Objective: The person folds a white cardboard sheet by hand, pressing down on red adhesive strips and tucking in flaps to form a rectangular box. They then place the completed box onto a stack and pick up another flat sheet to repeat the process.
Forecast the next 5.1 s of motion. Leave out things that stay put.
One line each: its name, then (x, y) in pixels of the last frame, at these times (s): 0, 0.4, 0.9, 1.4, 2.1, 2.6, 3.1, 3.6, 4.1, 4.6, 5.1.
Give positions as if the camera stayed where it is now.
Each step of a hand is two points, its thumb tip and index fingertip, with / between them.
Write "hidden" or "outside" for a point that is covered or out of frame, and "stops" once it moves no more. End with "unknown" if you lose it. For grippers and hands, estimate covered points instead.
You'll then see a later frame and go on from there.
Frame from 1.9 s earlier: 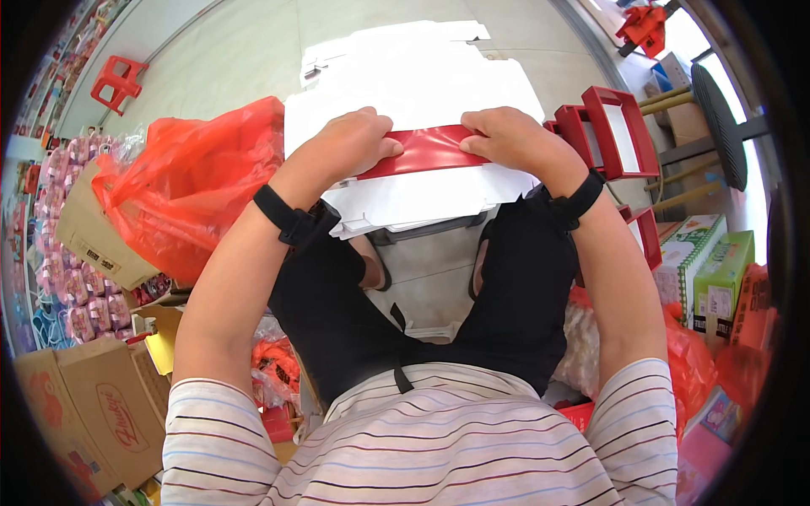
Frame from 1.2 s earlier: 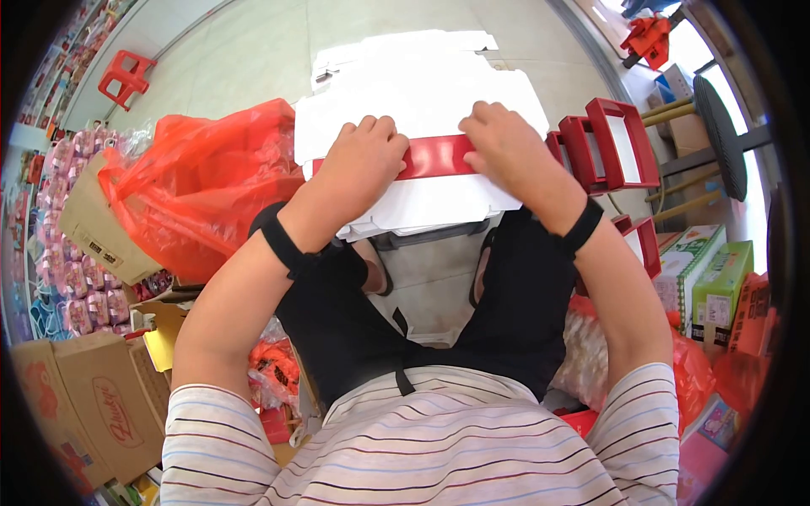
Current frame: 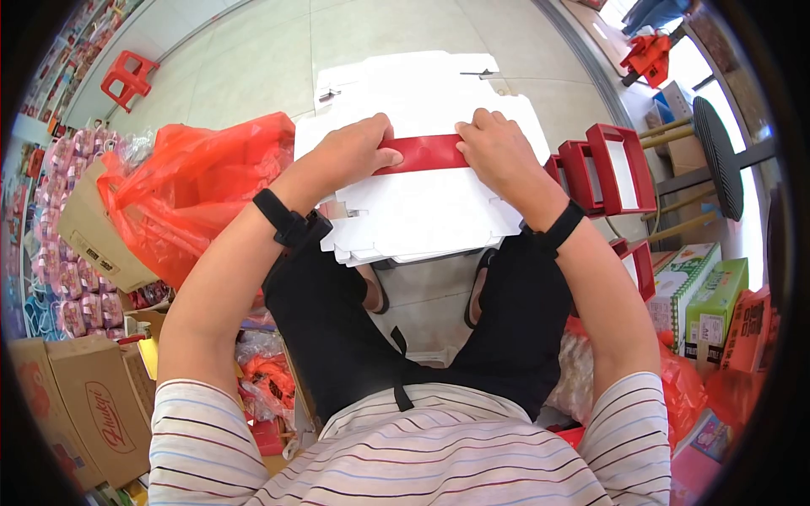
white and red cardboard box blank: (420, 116) (426, 133) (430, 129) (431, 119) (450, 140) (450, 162) (431, 159) (430, 128) stops
left hand: (396, 153)/(387, 140) (412, 185)/(426, 156) (422, 199)/(426, 162) (400, 171)/(400, 137) (363, 156)/(376, 153) (388, 184)/(423, 170) (384, 251)/(393, 230) (416, 191)/(388, 198) (414, 177)/(387, 187) stops
right hand: (467, 143)/(465, 133) (441, 198)/(436, 164) (460, 193)/(455, 161) (497, 186)/(492, 159) (530, 213)/(526, 190) (459, 270)/(449, 253) (463, 255)/(452, 234) (478, 177)/(492, 177) (472, 171)/(488, 174) stops

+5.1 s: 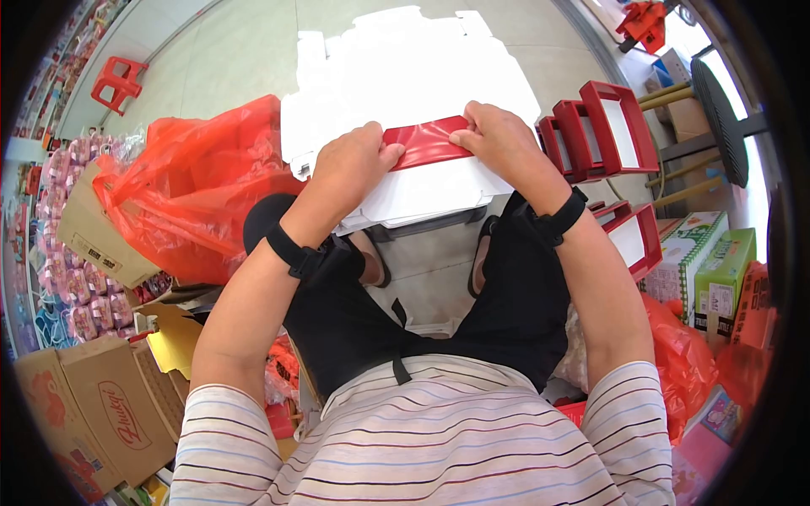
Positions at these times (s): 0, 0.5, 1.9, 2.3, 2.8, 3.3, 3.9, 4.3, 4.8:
white and red cardboard box blank: (411, 89) (409, 86) (414, 96) (419, 110) (419, 111) (418, 98) (420, 117) (410, 120) (402, 116)
left hand: (397, 147)/(374, 149) (400, 168)/(398, 141) (386, 156)/(370, 132) (409, 188)/(414, 153) (417, 203)/(414, 159) (393, 181)/(392, 137) (331, 139)/(348, 134) (320, 100)/(336, 101) (327, 158)/(325, 151)
right hand: (455, 133)/(476, 128) (464, 153)/(466, 123) (456, 149)/(475, 128) (431, 199)/(420, 163) (450, 196)/(446, 158) (513, 166)/(498, 144) (521, 168)/(501, 124) (462, 199)/(453, 188) (437, 206)/(429, 196)

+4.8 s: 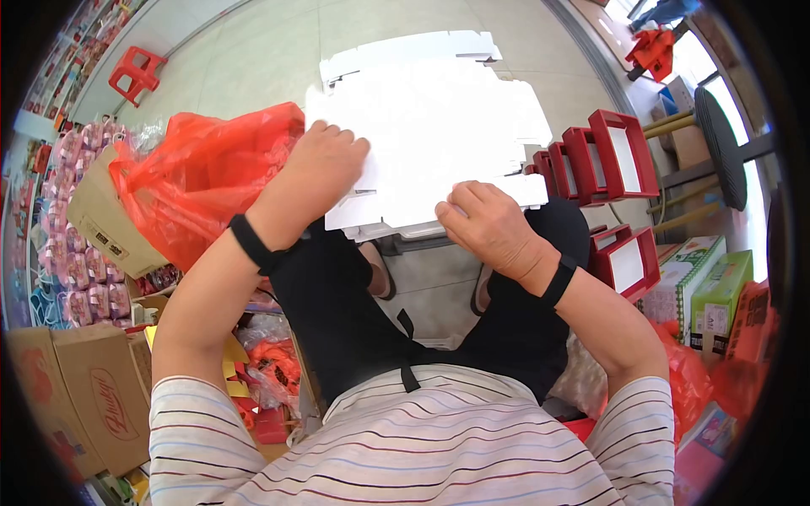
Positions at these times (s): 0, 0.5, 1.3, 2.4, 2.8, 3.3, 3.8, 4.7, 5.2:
white and red cardboard box blank: (428, 133) (428, 119) (432, 113) (431, 111) (432, 111) (432, 106) (438, 117) (435, 138) (442, 136)
left hand: (353, 166)/(352, 160) (398, 183)/(402, 173) (402, 153)/(385, 154) (401, 153)/(385, 143) (411, 167)/(412, 143) (410, 176)/(413, 150) (406, 178)/(409, 168) (402, 204)/(401, 167) (413, 209)/(415, 172)
right hand: (454, 219)/(449, 209) (459, 191)/(463, 184) (472, 147)/(478, 144) (470, 148)/(479, 143) (470, 149)/(481, 144) (458, 178)/(465, 153) (468, 179)/(471, 174) (459, 214)/(455, 177) (471, 218)/(471, 182)

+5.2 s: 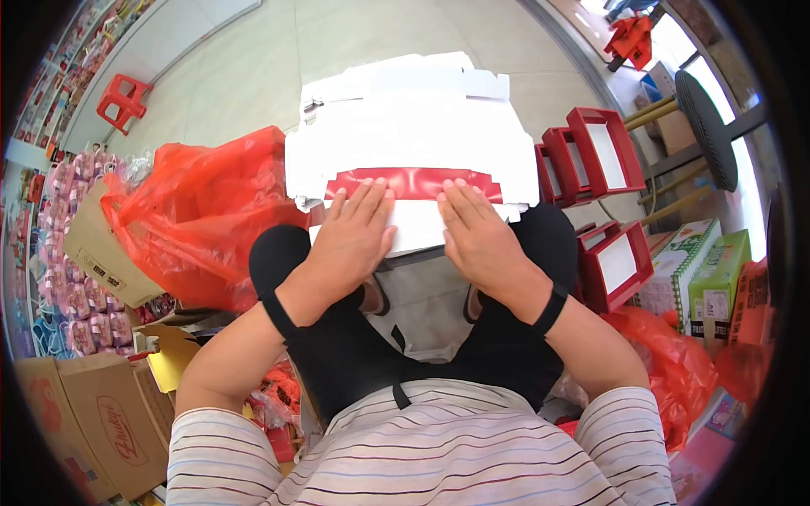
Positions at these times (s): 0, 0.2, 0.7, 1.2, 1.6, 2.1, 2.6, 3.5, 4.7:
white and red cardboard box blank: (413, 154) (414, 143) (426, 139) (429, 154) (420, 151) (417, 131) stops
left hand: (390, 230)/(389, 192) (385, 209)/(387, 179) (374, 168)/(391, 161) (378, 164)/(395, 155) (353, 224)/(359, 206) (390, 187)/(368, 194) (391, 180)/(367, 190) (390, 183)/(380, 168) (391, 200)/(397, 175)
right hand: (448, 233)/(445, 198) (458, 229)/(453, 198) (540, 199)/(519, 157) (470, 251)/(448, 217) (461, 233)/(447, 212) (446, 179)/(459, 176) (444, 173)/(458, 170) (445, 174)/(457, 167) (449, 201)/(451, 186)

